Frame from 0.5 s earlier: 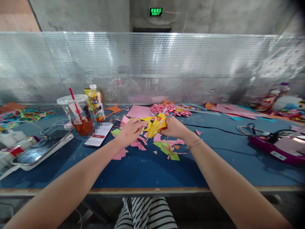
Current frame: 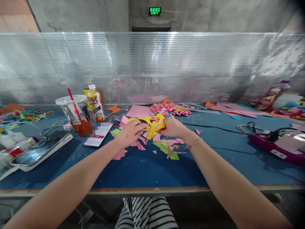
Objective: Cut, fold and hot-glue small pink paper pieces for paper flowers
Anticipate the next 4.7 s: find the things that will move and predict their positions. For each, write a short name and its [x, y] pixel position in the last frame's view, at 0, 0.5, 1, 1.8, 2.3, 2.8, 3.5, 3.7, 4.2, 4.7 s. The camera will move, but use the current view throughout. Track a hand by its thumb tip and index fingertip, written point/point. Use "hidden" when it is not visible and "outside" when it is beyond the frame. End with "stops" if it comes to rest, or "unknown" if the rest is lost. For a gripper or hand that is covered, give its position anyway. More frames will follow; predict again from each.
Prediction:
yellow hot glue gun: [156, 125] [159, 117] [159, 115] [158, 115] [158, 116] [159, 115] [157, 116] [157, 117] [159, 115] [161, 114]
small folded pink paper piece: [144, 127] [135, 123] stops
left hand: [141, 129]/[151, 126] [139, 125]/[138, 124] [138, 125]/[136, 123] [138, 126]/[136, 125] [137, 124]/[134, 124] stops
right hand: [160, 130]/[163, 128] [159, 123]/[163, 124] [160, 121]/[162, 121] [157, 121]/[162, 121] [159, 122]/[160, 122] [159, 121]/[160, 121] [159, 122]/[160, 122] [159, 122]/[160, 123] [157, 122]/[160, 122] [156, 123]/[157, 120]

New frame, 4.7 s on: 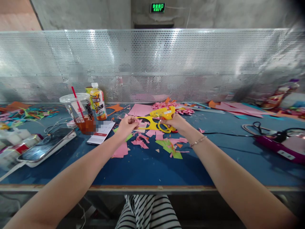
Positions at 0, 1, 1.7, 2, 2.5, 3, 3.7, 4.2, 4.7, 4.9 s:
left hand: [139, 122]/[137, 121] [141, 123]/[138, 122] [140, 122]/[138, 121] [140, 122]/[137, 121] [140, 122]/[137, 122] [138, 123]/[137, 122] [140, 125]/[139, 124] [134, 120]/[133, 120] [133, 120]/[133, 119] [137, 122]/[135, 121]
right hand: [159, 122]/[160, 119] [161, 121]/[162, 121] [159, 121]/[159, 118] [157, 122]/[158, 118] [160, 121]/[160, 120] [161, 119]/[165, 119] [162, 121]/[165, 119] [163, 118]/[168, 117] [160, 120]/[166, 120] [160, 119]/[166, 118]

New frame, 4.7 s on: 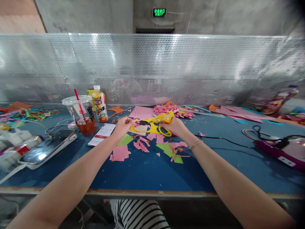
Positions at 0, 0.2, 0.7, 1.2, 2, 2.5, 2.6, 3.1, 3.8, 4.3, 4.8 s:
small folded pink paper piece: [131, 122] [135, 122] [138, 124] [138, 124] [138, 124] [138, 125] [138, 125] [138, 125] [139, 124] [137, 122] [136, 123]
left hand: [134, 122]/[134, 122] [138, 125]/[136, 124] [142, 127]/[139, 127] [142, 127]/[140, 126] [142, 127]/[139, 127] [142, 127]/[140, 127] [142, 127]/[140, 127] [142, 127]/[140, 127] [142, 126]/[140, 126] [139, 125]/[137, 125] [139, 125]/[137, 125]
right hand: [160, 123]/[167, 123] [160, 122]/[166, 121] [161, 125]/[166, 125] [162, 124]/[166, 125] [161, 125]/[165, 125] [162, 125]/[166, 125] [162, 125]/[165, 125] [162, 125]/[165, 125] [162, 124]/[165, 126] [160, 124]/[162, 124] [160, 125]/[161, 124]

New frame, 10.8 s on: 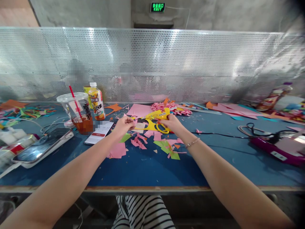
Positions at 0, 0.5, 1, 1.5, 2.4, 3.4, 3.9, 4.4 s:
right hand: [158, 122]/[159, 121] [158, 124]/[158, 121] [163, 120]/[163, 117] [161, 122]/[163, 124] stops

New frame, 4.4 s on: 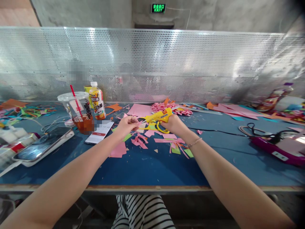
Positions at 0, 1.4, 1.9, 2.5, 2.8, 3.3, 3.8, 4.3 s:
yellow hot glue gun: [161, 116] [162, 124] [167, 126] stops
small pink paper strip: hidden hidden [141, 136] [140, 135] [139, 130] [144, 124] stops
left hand: [140, 123]/[138, 123] [132, 130]/[136, 129] [132, 127]/[135, 125] [136, 124]/[136, 124] [136, 124]/[136, 122] [140, 124]/[141, 125] [144, 122]/[143, 124] [144, 121]/[144, 124]
right hand: [162, 122]/[163, 125] [160, 124]/[161, 125] [142, 137]/[140, 137] [142, 138]/[141, 137] [144, 134]/[138, 132] [147, 124]/[142, 122] [151, 122]/[149, 121] [146, 125]/[149, 129]

